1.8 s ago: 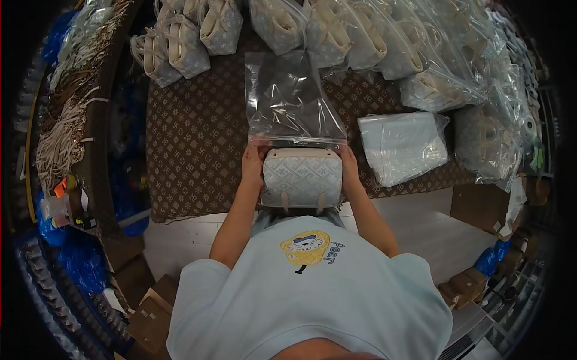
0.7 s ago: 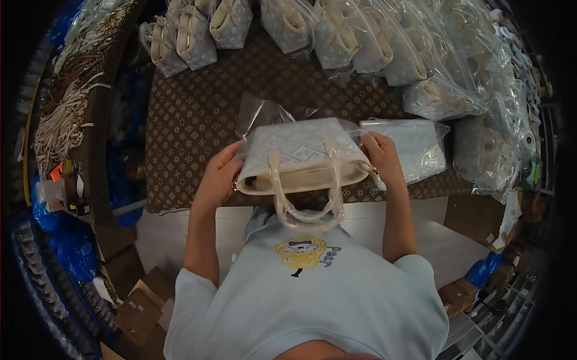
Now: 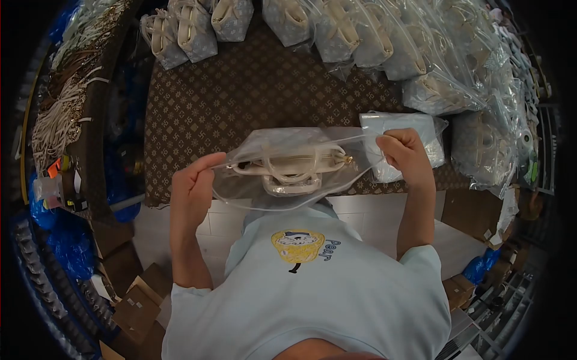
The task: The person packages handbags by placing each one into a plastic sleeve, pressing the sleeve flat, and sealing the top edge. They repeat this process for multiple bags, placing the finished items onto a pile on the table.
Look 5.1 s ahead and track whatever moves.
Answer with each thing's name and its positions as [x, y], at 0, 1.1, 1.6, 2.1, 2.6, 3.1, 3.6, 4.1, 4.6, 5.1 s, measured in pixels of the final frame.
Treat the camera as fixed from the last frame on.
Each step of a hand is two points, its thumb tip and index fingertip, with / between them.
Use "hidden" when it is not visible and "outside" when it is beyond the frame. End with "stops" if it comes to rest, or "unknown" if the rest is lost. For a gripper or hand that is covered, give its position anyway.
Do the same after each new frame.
white patterned handbag: [290, 159] [282, 137] [289, 140] [272, 142] [263, 142] [282, 144] [315, 139] [466, 62] [469, 75] [469, 75]
clear plastic zip sleeve: [293, 166] [286, 135] [293, 139] [282, 141] [273, 143] [287, 144] [318, 137] [479, 63] [475, 74] [475, 74]
left hand: [210, 173]/[223, 162] [208, 151]/[209, 150] [214, 158]/[215, 156] [350, 149]/[352, 132] [333, 133]/[332, 133] [180, 129]/[180, 129] [280, 157]/[273, 128] [245, 125]/[243, 115] [224, 110]/[215, 99] [232, 27]/[224, 18]
right hand: [378, 137]/[389, 159] [361, 136]/[370, 132] [366, 136]/[372, 129] [363, 139]/[369, 136] [370, 139]/[376, 139] [379, 142]/[383, 142] [335, 163]/[344, 126] [479, 97]/[474, 91] [464, 89]/[463, 89] [431, 150]/[435, 143]

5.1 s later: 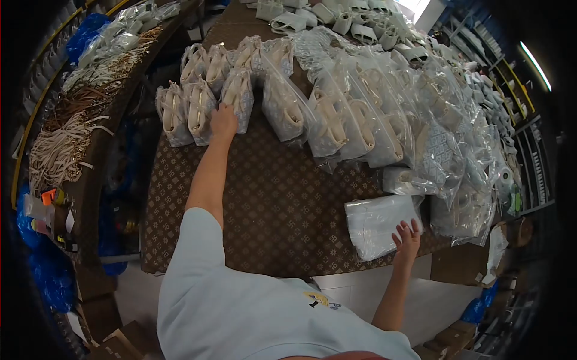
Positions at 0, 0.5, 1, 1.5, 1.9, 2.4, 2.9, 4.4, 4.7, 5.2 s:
white patterned handbag: [237, 99] [278, 203] [291, 241] [290, 242] stops
clear plastic zip sleeve: [382, 225] [382, 225] [382, 225] [392, 226] [346, 254] [295, 225] [298, 215] [290, 227] [289, 232] [288, 227]
left hand: [237, 119]/[230, 108] [261, 235]/[256, 236] [281, 233]/[272, 198] [284, 237]/[275, 213] [309, 243]/[314, 221] [288, 178]/[290, 172] [302, 227]/[296, 205] [293, 249]/[294, 242] [293, 246]/[296, 242] [270, 246]/[271, 243]
right hand: [408, 227]/[411, 220] [297, 224]/[280, 223] [315, 232]/[321, 217] [363, 228]/[365, 230] [344, 248]/[344, 244] [339, 205]/[336, 204] [333, 239]/[327, 241] [300, 244]/[296, 246] [295, 250]/[293, 255] [313, 241]/[314, 240]

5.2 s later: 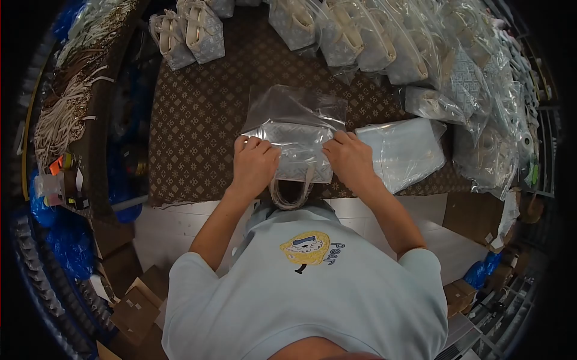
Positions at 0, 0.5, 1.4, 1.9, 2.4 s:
white patterned handbag: [296, 155] [296, 155] [300, 173] [302, 174] [301, 144]
clear plastic zip sleeve: [296, 126] [295, 82] [301, 110] [302, 141] [302, 146]
left hand: [277, 156]/[279, 152] [236, 97]/[238, 93] [259, 140]/[267, 144] [260, 178]/[260, 174] [229, 145]/[222, 157]
right hand: [327, 151]/[329, 151] [370, 107]/[366, 107] [345, 146]/[337, 146] [346, 172]/[347, 158] [377, 132]/[370, 148]

